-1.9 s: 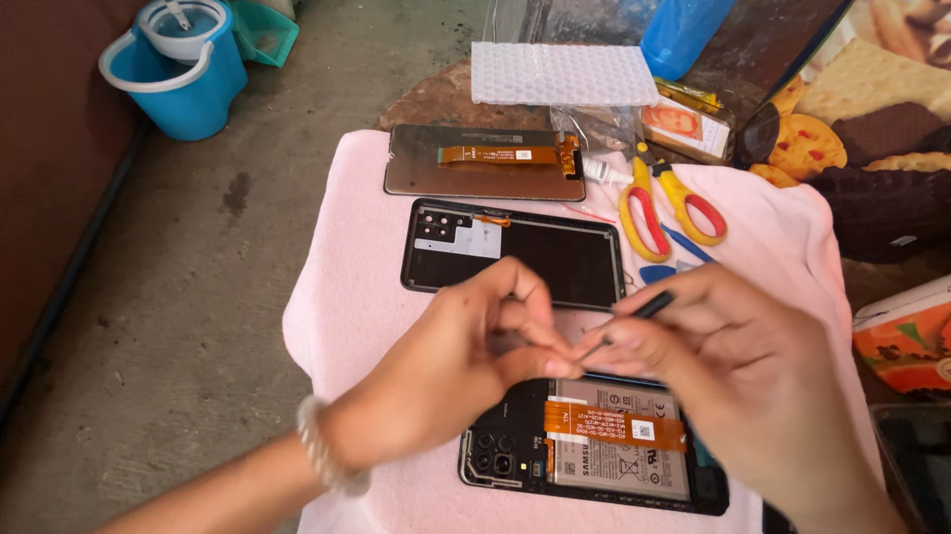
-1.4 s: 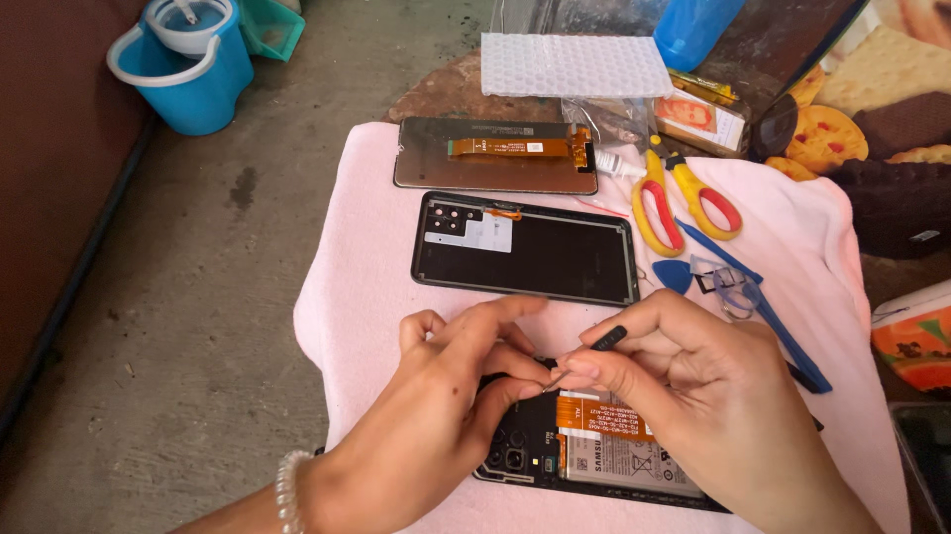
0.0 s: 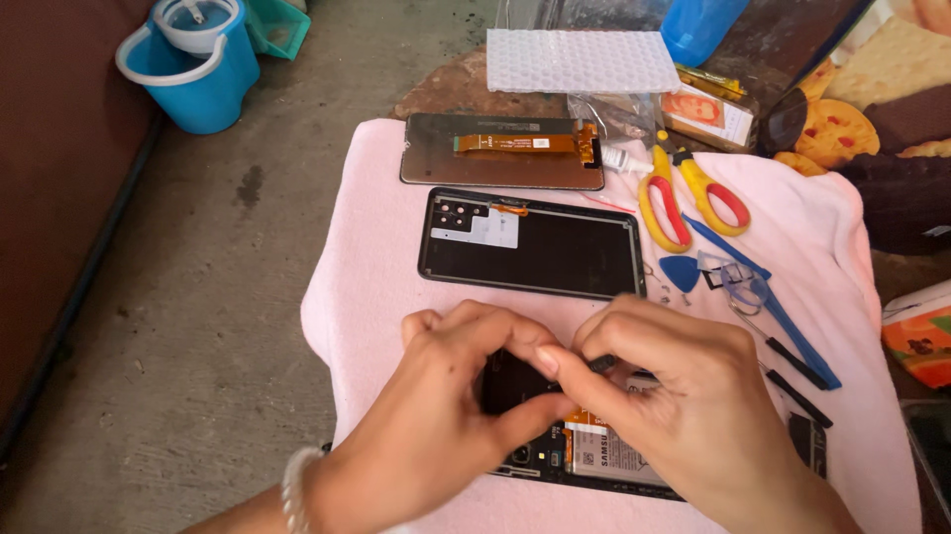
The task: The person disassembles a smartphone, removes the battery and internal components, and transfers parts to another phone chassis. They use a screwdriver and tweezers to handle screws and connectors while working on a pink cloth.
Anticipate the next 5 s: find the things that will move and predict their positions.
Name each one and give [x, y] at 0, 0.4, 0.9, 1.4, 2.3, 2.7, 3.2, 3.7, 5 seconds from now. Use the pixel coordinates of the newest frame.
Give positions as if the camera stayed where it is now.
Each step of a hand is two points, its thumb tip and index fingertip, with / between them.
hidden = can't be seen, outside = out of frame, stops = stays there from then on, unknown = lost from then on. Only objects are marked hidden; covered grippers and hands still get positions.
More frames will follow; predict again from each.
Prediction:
small black-handled screwdriver: [597, 365] [572, 359] [571, 368] [594, 354] [575, 363] stops
left hand: [563, 412]/[546, 360] [562, 388]/[562, 370] [553, 383]/[575, 369] [570, 382]/[572, 365] [496, 504]/[522, 330] [488, 494]/[518, 363] [489, 494]/[519, 365] [491, 496]/[520, 363] [489, 492]/[503, 321]
right hand: [554, 366]/[583, 368] [596, 360]/[590, 335] [590, 369]/[596, 339] [570, 365]/[601, 355] [588, 372]/[591, 352] [571, 368]/[597, 353] [602, 364]/[576, 339] [625, 342]/[595, 328] [597, 366]/[584, 336]

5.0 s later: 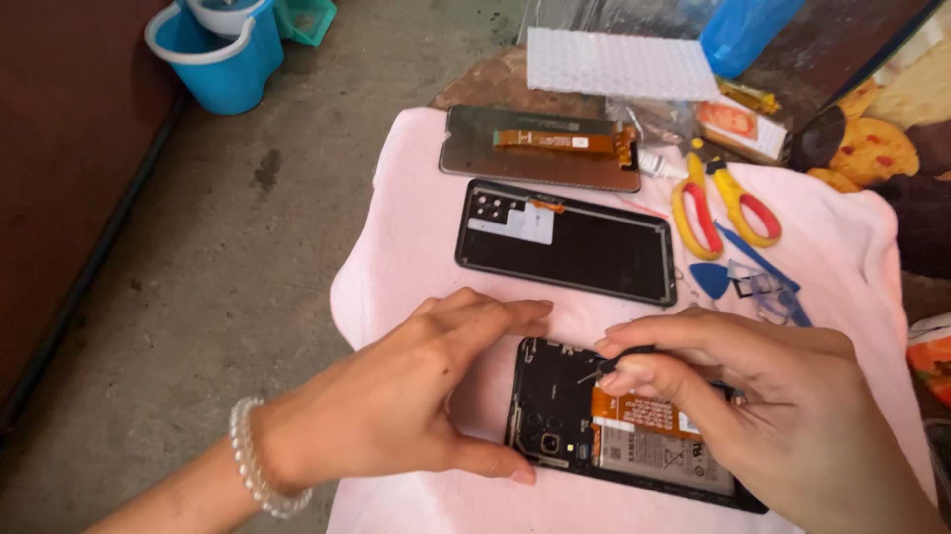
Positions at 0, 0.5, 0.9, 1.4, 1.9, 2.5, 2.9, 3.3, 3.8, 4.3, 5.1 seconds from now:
small black-handled screwdriver: [614, 363] [767, 278] [789, 274] [834, 272] [839, 260] [827, 271] [817, 270] [905, 398] hidden hidden hidden
narrow black phone speaker cover: hidden [844, 505] [844, 505] [844, 505] [844, 505] [844, 505] [844, 505] [844, 505] [818, 502] [843, 501] [768, 452]
left hand: [520, 487]/[540, 318] [520, 489]/[548, 376] [610, 355]/[612, 343] [690, 293]/[690, 287] [728, 253]/[704, 258] [700, 294]/[711, 289] [705, 318]/[716, 295] [728, 365]/[729, 345] [648, 417]/[678, 391] [627, 431]/[673, 392] [631, 451]/[668, 410]
right hand: [633, 370]/[621, 339] [783, 272]/[784, 238] [809, 263]/[811, 238] [851, 256]/[864, 224] [874, 245]/[890, 212] [863, 248]/[868, 211] [842, 255]/[846, 219] [836, 420]/[848, 378] outside/[831, 436] outside/[826, 421] outside/[749, 372]

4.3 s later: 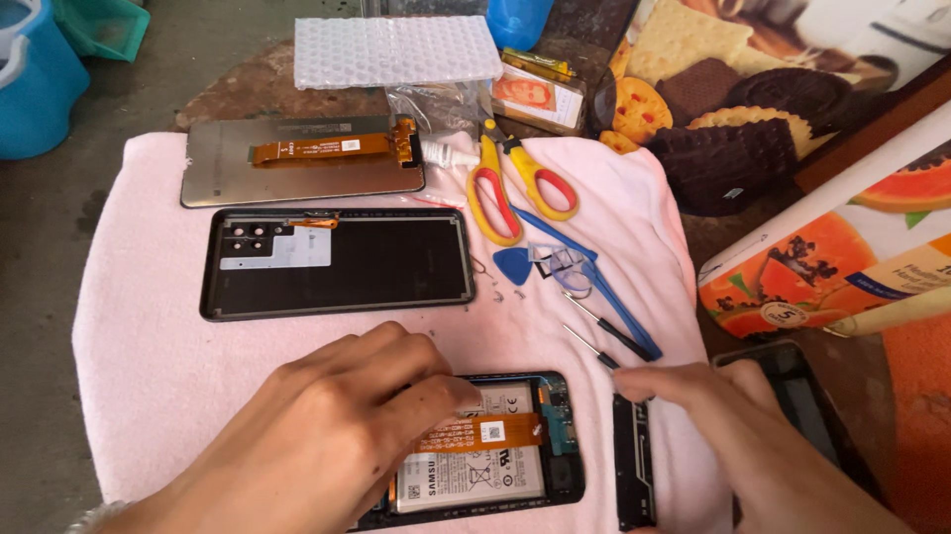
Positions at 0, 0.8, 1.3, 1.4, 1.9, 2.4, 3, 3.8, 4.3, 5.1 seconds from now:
small black-handled screwdriver: hidden hidden hidden hidden [593, 414] [630, 400] [689, 377] [668, 387] [670, 389] [619, 349]
narrow black phone speaker cover: [635, 460] [556, 435] [551, 437] [550, 437] [549, 445] [559, 449] stops
tiny screw: hidden hidden hidden hidden hidden hidden hidden [582, 454] [582, 453] [572, 382]
left hand: [415, 457]/[457, 402] [426, 476]/[462, 419] [420, 473]/[460, 415] [421, 477]/[460, 419] [431, 485]/[469, 433] [490, 420]/[512, 345] [553, 443]/[575, 353] [559, 439]/[586, 356] [559, 430]/[583, 358] [502, 423]/[573, 306]
right hand: [641, 533]/[632, 376] [585, 515]/[554, 349] [571, 521]/[552, 357] [577, 527]/[556, 364] [565, 531]/[542, 399] [656, 369]/[620, 327] [683, 377]/[679, 321] [650, 388]/[643, 358] [657, 387]/[647, 353] [606, 356]/[599, 335]

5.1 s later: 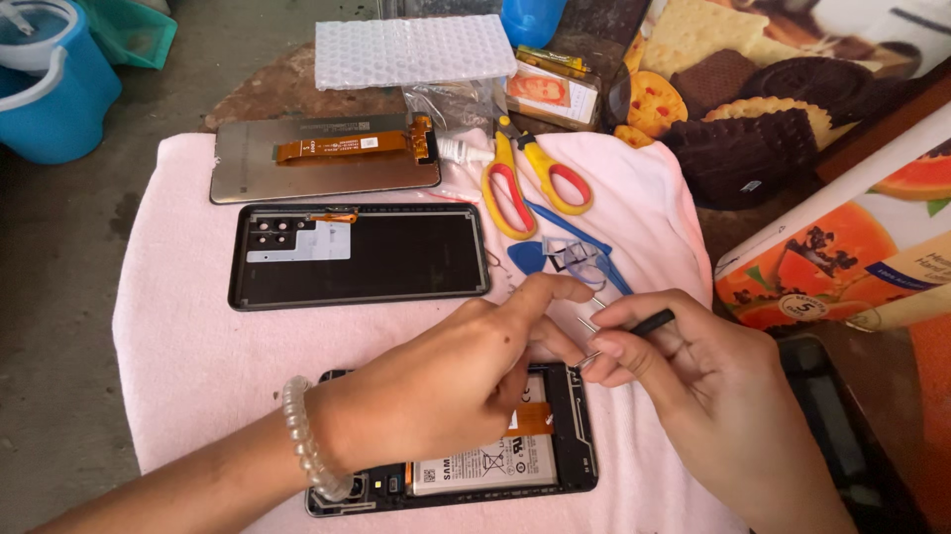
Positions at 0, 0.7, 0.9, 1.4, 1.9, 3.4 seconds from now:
small black-handled screwdriver: [627, 337] [621, 340] [622, 341] [652, 328] [675, 355] [670, 350]
left hand: [512, 406]/[580, 293] [502, 401]/[567, 262] [527, 442]/[558, 288] [556, 496]/[555, 307] [588, 469]/[583, 382] [557, 395]/[570, 404]
right hand: [614, 343]/[608, 324] [609, 349]/[601, 340] [612, 355]/[603, 348] [633, 340]/[624, 325] [659, 368]/[663, 328] [676, 336]/[700, 277]

